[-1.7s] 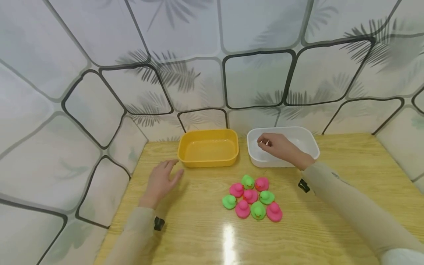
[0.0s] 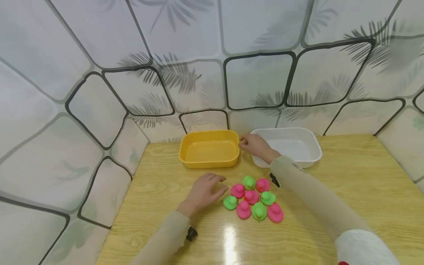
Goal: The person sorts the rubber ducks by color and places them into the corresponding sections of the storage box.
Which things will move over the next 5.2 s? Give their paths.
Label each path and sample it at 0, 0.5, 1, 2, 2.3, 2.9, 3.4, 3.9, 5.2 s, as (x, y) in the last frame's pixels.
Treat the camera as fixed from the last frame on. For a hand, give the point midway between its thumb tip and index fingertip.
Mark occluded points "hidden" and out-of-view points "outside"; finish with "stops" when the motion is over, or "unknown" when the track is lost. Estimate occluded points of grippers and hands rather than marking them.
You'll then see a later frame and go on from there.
pink rubber duck: (238, 191) (238, 191) (239, 191) (234, 186) (226, 177) (210, 159) (200, 148) (196, 149) (196, 149)
left hand: (227, 184) (237, 187) (240, 188) (235, 182) (227, 175) (211, 158) (202, 147) (197, 146) (196, 146)

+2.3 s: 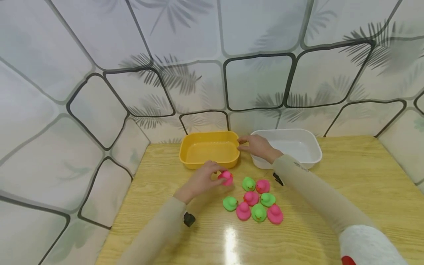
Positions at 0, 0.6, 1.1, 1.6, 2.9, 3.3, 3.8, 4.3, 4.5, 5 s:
pink rubber duck: (226, 178) (210, 160) (200, 149) (196, 149) stops
left hand: (227, 176) (211, 159) (202, 148) (197, 147) (197, 147) (197, 145) (211, 159) (228, 183) (234, 194) (243, 208)

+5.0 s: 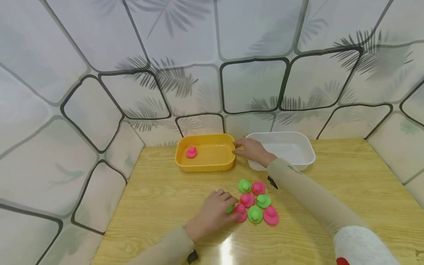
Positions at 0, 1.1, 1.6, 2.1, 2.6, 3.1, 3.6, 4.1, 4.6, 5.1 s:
pink rubber duck: (240, 213) (241, 213) (235, 202) (221, 176) (212, 153) (205, 136) (201, 133) (201, 143) (202, 150) (202, 151)
left hand: (240, 209) (242, 208) (237, 198) (223, 174) (214, 150) (205, 133) (201, 130) (202, 141) (203, 147) (202, 147)

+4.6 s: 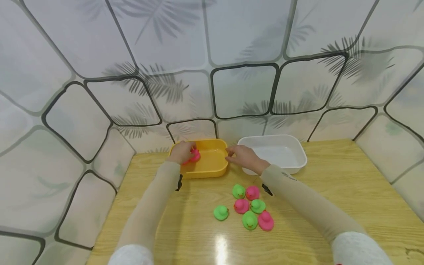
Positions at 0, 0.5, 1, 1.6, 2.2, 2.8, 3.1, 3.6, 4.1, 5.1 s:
pink rubber duck: (242, 206) (242, 206) (242, 206) (242, 206) (242, 206) (242, 206) (241, 205) (241, 205) (231, 197) (207, 154)
left hand: (196, 152) (195, 152) (198, 152) (214, 170) (232, 199) (239, 205) (239, 205) (238, 203) (228, 194) (205, 152)

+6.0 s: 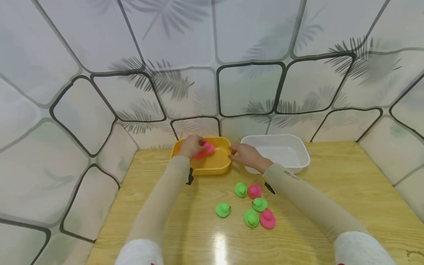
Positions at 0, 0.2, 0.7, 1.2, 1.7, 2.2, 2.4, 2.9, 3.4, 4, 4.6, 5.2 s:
left hand: (207, 146) (207, 147) (208, 149) (204, 150) (207, 149) (213, 161) (216, 169) (227, 181) (239, 189) (252, 189) (255, 191) (251, 187)

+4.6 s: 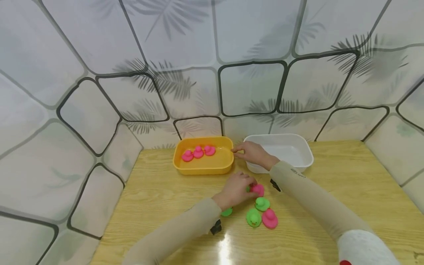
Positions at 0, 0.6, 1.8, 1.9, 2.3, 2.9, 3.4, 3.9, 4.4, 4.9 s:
pink rubber duck: (258, 191) (255, 189) (219, 154) (219, 152) (219, 146) (221, 153) (218, 155) stops
left hand: (257, 190) (253, 187) (217, 153) (217, 151) (218, 145) (220, 150) (216, 153) (211, 151) (222, 163) (237, 186)

